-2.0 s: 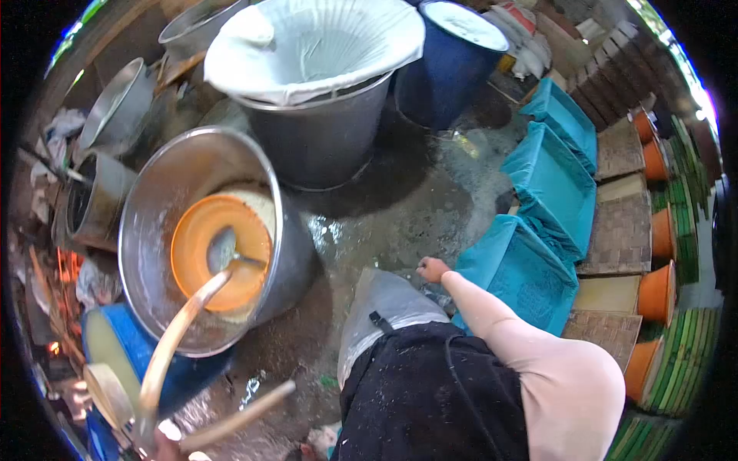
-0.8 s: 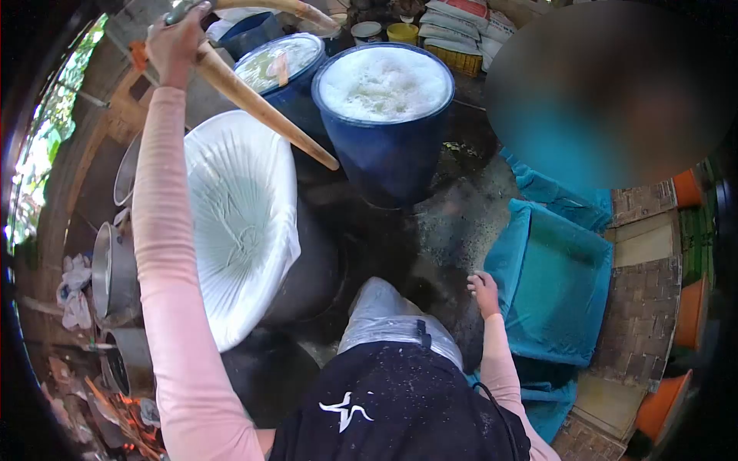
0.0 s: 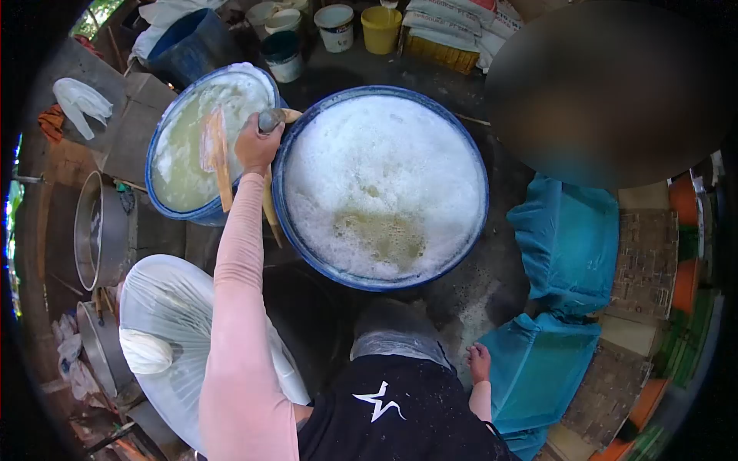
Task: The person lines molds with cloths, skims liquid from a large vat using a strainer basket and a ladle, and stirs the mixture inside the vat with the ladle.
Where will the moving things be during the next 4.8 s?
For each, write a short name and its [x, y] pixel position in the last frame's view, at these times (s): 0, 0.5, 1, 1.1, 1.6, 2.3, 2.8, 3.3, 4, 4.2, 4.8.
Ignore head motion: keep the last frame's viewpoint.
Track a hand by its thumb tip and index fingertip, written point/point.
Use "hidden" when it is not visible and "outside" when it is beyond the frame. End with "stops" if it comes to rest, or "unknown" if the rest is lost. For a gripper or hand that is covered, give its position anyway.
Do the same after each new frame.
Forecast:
V-shaped wooden tongs: [271, 161] [269, 122] stops
orange strainer basket: [268, 459] [268, 459] [268, 459] [268, 459] [268, 459] [268, 459] [268, 459] [268, 459] [275, 442] stops
wide metal ladle: [274, 459] [274, 459] [274, 459] [274, 459] [274, 459] [274, 459] [266, 458] outside outside [262, 456] [252, 450]
left hand: [281, 121]/[262, 113] [299, 155]/[254, 146] [371, 450]/[363, 448] outside outside outside outside outside outside stops
right hand: [472, 344]/[473, 340] [471, 323]/[471, 316] [455, 332]/[452, 325] [435, 354]/[432, 347] outside outside [287, 454]/[286, 448] outside outside outside [278, 456]/[280, 458]

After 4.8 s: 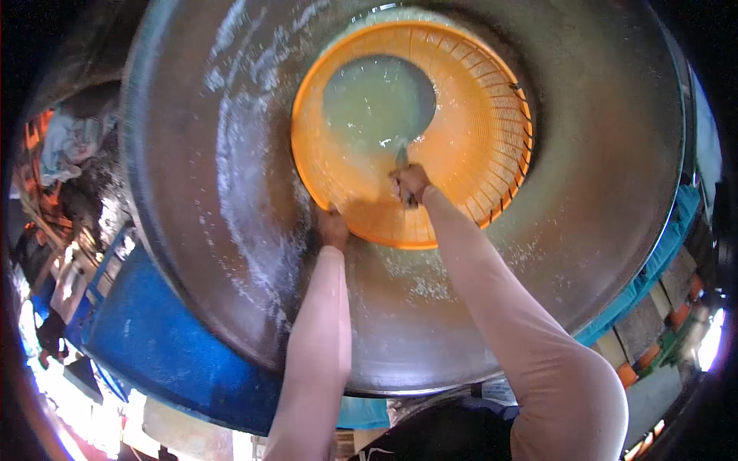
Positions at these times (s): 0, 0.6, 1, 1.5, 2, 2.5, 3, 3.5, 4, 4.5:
orange strainer basket: [412, 135] [441, 185] [455, 185] [406, 137] [421, 139] [414, 142] [398, 189] [499, 213] [521, 259] [498, 254]
wide metal ladle: [381, 109] [564, 299] [669, 399] [489, 170] [463, 99] [364, 127] [633, 369] hidden [619, 427] [621, 426]
left hand: [333, 199]/[323, 195] [334, 298]/[324, 276] [387, 282]/[388, 299] [337, 205]/[321, 207] [341, 202]/[326, 194] [354, 233]/[342, 215] [361, 286]/[341, 260] [392, 344]/[371, 315] [433, 346]/[432, 336] [404, 351]/[395, 323]
right hand: [390, 172]/[396, 179] [497, 310]/[501, 314] [612, 415]/[607, 411] [435, 216]/[435, 219] [430, 150]/[431, 154] [396, 184]/[401, 190] [547, 346]/[549, 348] [615, 380]/[606, 378] [571, 376]/[587, 356] [552, 389]/[566, 368]

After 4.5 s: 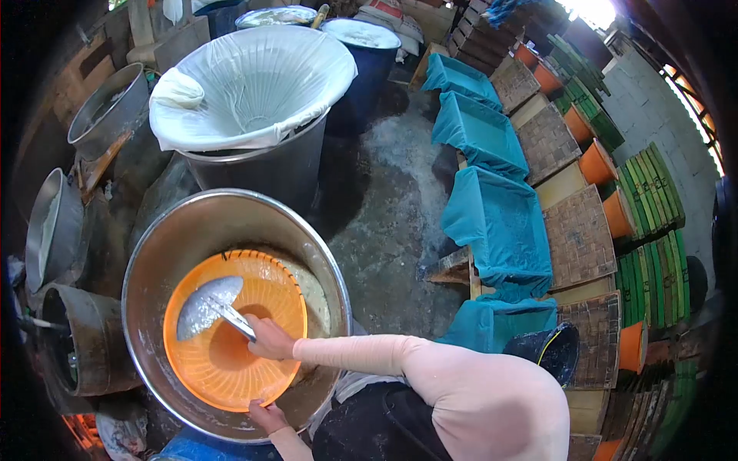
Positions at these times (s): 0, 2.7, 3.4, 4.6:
wide metal ladle: [211, 305] [255, 318] [262, 316] [273, 326]
left hand: [261, 400]/[245, 390] [122, 309]/[121, 307] [124, 311]/[123, 308] [122, 304]/[119, 300]
right hand: [253, 340]/[252, 326] [269, 331]/[275, 324] [273, 332]/[281, 326] [281, 345]/[290, 341]

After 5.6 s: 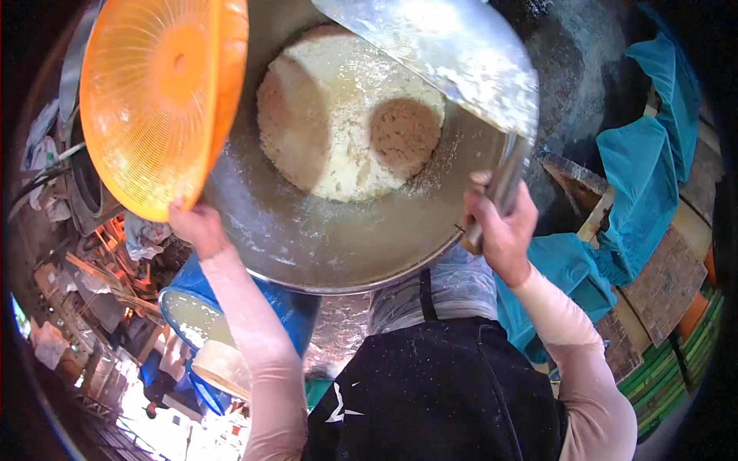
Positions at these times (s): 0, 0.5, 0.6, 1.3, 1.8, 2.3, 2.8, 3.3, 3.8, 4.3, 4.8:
orange strainer basket: [167, 86] [297, 128] [322, 138] [375, 172] [370, 172] [369, 168] [366, 163] [359, 161] [358, 163] [355, 156] [355, 153]
wide metal ladle: [455, 58] [317, 71] [317, 89] [351, 136] [355, 134] [359, 142] [363, 146] [362, 142] [358, 138] [357, 130] [357, 130]
left hand: [178, 193]/[176, 184] [285, 243]/[280, 229] [298, 246]/[290, 234] [326, 245]/[330, 238] [326, 240]/[326, 231] [330, 230]/[328, 220] [355, 222]/[350, 207] [398, 233]/[394, 220] [399, 230]/[396, 222] [400, 225]/[395, 225] [399, 222]/[393, 216]
right hand: [472, 193]/[482, 176] [385, 194]/[396, 157] [363, 173]/[374, 152] [359, 175]/[370, 166] [362, 174]/[373, 165] [365, 185]/[377, 177] [379, 189]/[386, 180] [374, 184]/[386, 174] [374, 178]/[383, 171] [463, 61]/[485, 33] [483, 52]/[523, 25]

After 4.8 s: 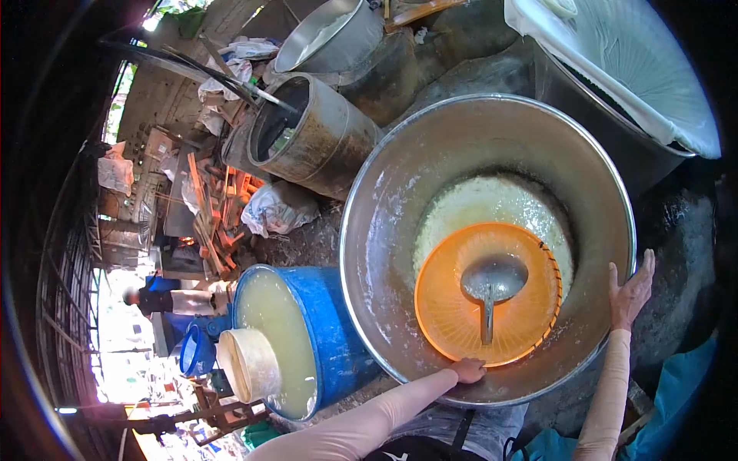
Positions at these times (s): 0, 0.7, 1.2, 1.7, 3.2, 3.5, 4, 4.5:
right hand: [619, 261]/[650, 248] [619, 275]/[644, 249] [621, 279]/[644, 252] [621, 279]/[643, 252] [622, 275]/[645, 250] [621, 276]/[646, 248] [621, 276]/[645, 248] [619, 269]/[641, 242]

